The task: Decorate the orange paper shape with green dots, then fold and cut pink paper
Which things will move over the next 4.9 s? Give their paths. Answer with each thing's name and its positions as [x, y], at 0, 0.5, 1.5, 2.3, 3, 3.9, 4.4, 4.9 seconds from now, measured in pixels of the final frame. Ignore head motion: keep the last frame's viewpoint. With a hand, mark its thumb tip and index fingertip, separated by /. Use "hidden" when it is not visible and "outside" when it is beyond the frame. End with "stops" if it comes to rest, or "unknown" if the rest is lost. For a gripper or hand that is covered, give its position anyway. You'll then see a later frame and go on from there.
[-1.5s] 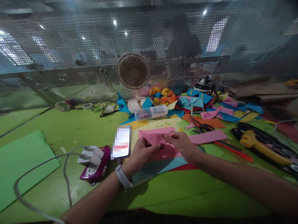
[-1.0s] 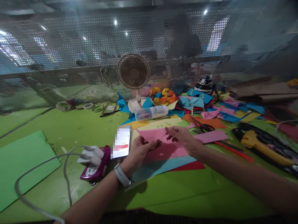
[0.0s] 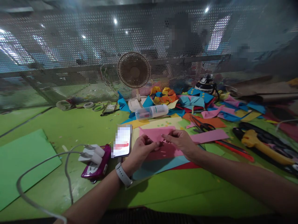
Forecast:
folded pink paper: [157, 135] [157, 135] [157, 134] [157, 135] [157, 132] [160, 131] [161, 132] [165, 134]
left hand: [162, 143]/[158, 138] [162, 143]/[159, 137] [161, 142]/[158, 137] [162, 143]/[160, 137] [157, 139]/[153, 133] [157, 139]/[153, 129] [156, 136]/[156, 137] [159, 140]/[160, 142]
right hand: [163, 137]/[166, 140] [161, 140]/[163, 141] [163, 137]/[163, 137] [162, 140]/[162, 140] [163, 138]/[163, 138] [162, 141]/[164, 144] [162, 141]/[161, 142] [162, 145]/[161, 144]

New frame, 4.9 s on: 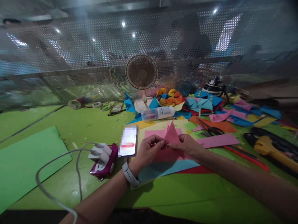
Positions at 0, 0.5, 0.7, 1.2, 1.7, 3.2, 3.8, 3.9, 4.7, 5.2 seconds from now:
folded pink paper: [171, 136] [165, 130] [163, 127] [162, 127] [164, 136] [160, 130] [162, 131] [161, 131] [161, 129] [148, 124]
black-handled scissors: [209, 129] [209, 129] [209, 129] [209, 129] [209, 129] [210, 127] [190, 115] [186, 116] [175, 120] [175, 137]
left hand: [166, 142]/[166, 144] [161, 136]/[162, 137] [157, 133]/[158, 134] [151, 129]/[155, 133] [160, 137]/[157, 129] [155, 132]/[155, 138] [156, 131]/[156, 139] [156, 131]/[156, 139] [155, 132]/[159, 136] [143, 126]/[148, 130]
right hand: [168, 147]/[167, 145] [170, 141]/[174, 146] [173, 139]/[174, 142] [176, 129]/[174, 136] [171, 137]/[176, 144] [216, 131]/[222, 131] [182, 125]/[186, 122] [176, 127]/[180, 122] [170, 125]/[176, 116] [169, 147]/[175, 142]

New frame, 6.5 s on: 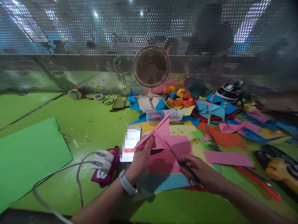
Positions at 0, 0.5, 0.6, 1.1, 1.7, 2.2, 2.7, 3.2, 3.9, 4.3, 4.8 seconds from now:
folded pink paper: [159, 136] [158, 136] [159, 136] [159, 135] [161, 137] [163, 139] [164, 139] [166, 141] stops
left hand: [155, 142]/[155, 145] [155, 143]/[156, 142] [154, 141]/[155, 142] [153, 145]/[153, 140] [155, 140]/[158, 142] [156, 143]/[159, 144] [156, 141]/[160, 146] [158, 143]/[160, 150] [158, 145]/[160, 150] stops

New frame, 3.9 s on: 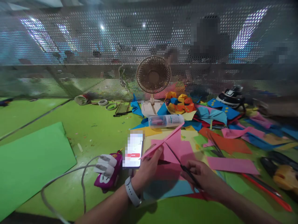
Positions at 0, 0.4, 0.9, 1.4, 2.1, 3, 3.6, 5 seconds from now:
folded pink paper: [168, 146] [168, 146] [168, 146] [168, 146] [168, 146] [198, 188] [199, 198] hidden
black-handled scissors: [182, 166] [182, 165] [182, 165] [181, 165] [181, 165] [164, 162] [156, 160] [184, 169]
left hand: [161, 150]/[163, 154] [161, 150]/[163, 154] [161, 150]/[164, 153] [161, 149]/[164, 152] [161, 149]/[165, 151] [181, 181]/[180, 188] [190, 196]/[187, 201] unknown

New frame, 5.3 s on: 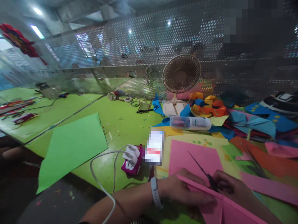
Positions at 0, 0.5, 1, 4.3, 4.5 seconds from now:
folded pink paper: [224, 207] [224, 207] [222, 207] [204, 174] [204, 177]
black-handled scissors: [207, 176] [206, 177] [200, 173] hidden hidden
left hand: [215, 205]/[210, 206] [217, 207]/[212, 207] [216, 210]/[211, 210] [202, 167]/[205, 178] [203, 167]/[204, 168]
right hand: [210, 188]/[215, 189] [211, 189]/[215, 191] [202, 182]/[210, 185] unknown

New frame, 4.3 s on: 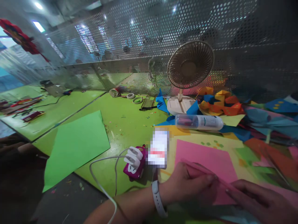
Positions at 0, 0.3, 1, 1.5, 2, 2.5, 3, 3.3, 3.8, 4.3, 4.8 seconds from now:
folded pink paper: [217, 185] [215, 187] [208, 169] [206, 170] [210, 172] [210, 175] [212, 174] [211, 173] [207, 170] [206, 165] [206, 166]
left hand: [214, 177]/[217, 189] [216, 178]/[216, 178] [200, 154]/[202, 169] [199, 153]/[201, 155] [207, 169]/[203, 152] [210, 165]/[208, 159] [213, 167]/[214, 163] [209, 165]/[212, 161] [205, 161]/[206, 157] [201, 155]/[200, 151] [203, 156]/[202, 153]

